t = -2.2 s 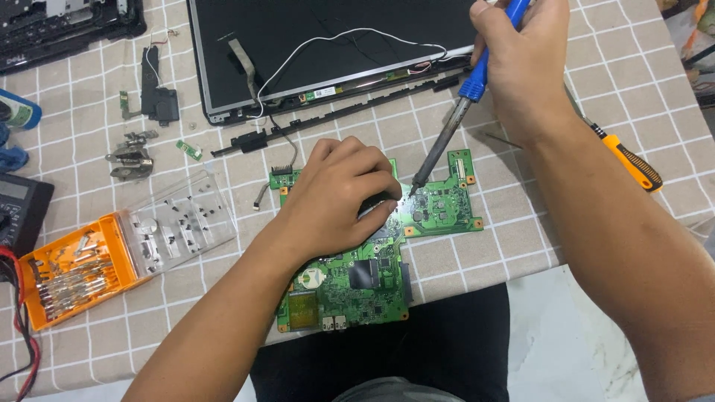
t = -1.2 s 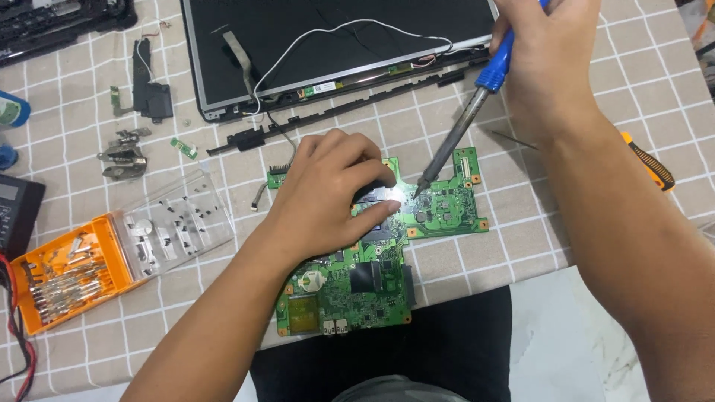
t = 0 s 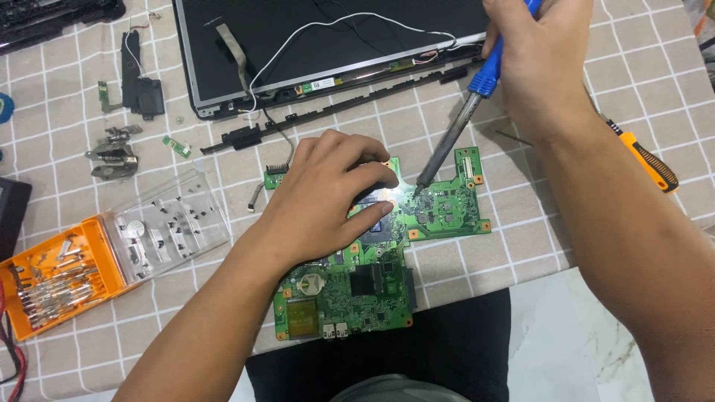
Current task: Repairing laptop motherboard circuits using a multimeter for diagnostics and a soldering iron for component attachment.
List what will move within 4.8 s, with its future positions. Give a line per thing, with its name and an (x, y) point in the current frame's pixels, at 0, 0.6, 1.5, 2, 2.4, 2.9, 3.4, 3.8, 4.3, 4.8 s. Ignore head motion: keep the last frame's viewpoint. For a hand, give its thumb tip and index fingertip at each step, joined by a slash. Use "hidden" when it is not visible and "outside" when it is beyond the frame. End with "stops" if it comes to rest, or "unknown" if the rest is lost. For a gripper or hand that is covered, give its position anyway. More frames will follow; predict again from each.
left hand: (388, 208)/(392, 187) (388, 210)/(392, 187) (388, 210)/(392, 187) (388, 210)/(392, 187) (388, 210)/(392, 187) (388, 210)/(392, 187) (387, 210)/(387, 180) (388, 210)/(388, 189) (388, 210)/(398, 191) (387, 211)/(395, 168)
right hand: outside/(508, 0) (482, 2)/(505, 5) outside outside outside/(505, 4) (483, 1)/outside outside outside (482, 2)/outside (481, 4)/outside

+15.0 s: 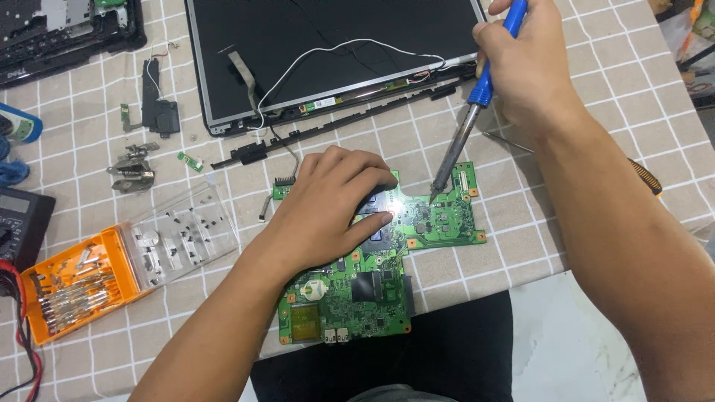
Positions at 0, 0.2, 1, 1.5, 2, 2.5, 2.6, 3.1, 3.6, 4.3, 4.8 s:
left hand: (388, 220)/(393, 184) (389, 221)/(394, 185) (388, 219)/(393, 185) (388, 220)/(393, 184) (388, 221)/(393, 185) (389, 221)/(393, 185) (388, 221)/(393, 185) (388, 221)/(393, 185) (388, 220)/(395, 186) (387, 220)/(408, 204) (389, 220)/(408, 206)

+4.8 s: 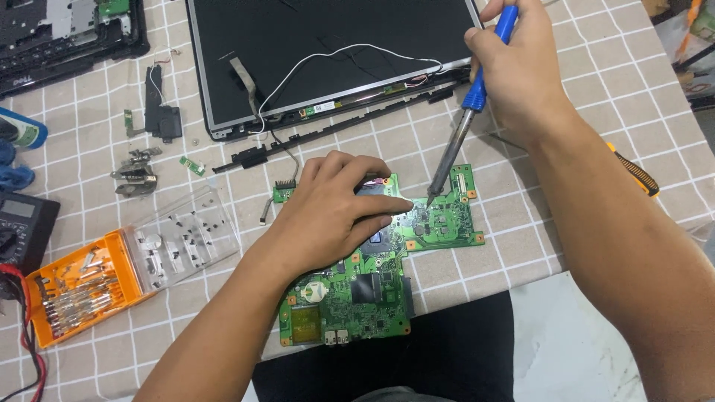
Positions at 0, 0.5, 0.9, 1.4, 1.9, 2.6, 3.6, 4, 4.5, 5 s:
right hand: (473, 33)/(486, 19) (478, 27)/(493, 15) (476, 28)/(492, 13) (481, 27)/(495, 14) (484, 25)/(500, 10) (478, 29)/(492, 16) (481, 27)/(495, 14) (483, 26)/(498, 11) (472, 33)/(487, 19) (468, 36)/(482, 24)

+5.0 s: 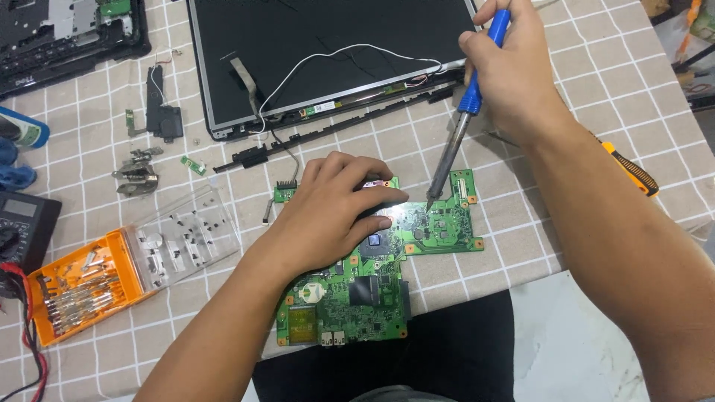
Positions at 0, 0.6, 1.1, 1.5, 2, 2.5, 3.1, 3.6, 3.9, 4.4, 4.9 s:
blue-handled soldering iron: (469, 106) (467, 108) (474, 103) (473, 100) (506, 79) (504, 62) outside outside outside outside outside
left hand: (387, 224)/(403, 200) (387, 224)/(403, 200) (387, 223)/(403, 199) (387, 224)/(403, 198) (390, 233)/(412, 203) (388, 235)/(405, 194) (386, 228)/(394, 187) (382, 232)/(390, 190) (378, 235)/(388, 193) stops
right hand: (466, 35)/(480, 23) (464, 42)/(478, 25) (473, 32)/(487, 18) (470, 30)/(487, 15) outside/(512, 3) outside outside outside outside outside outside

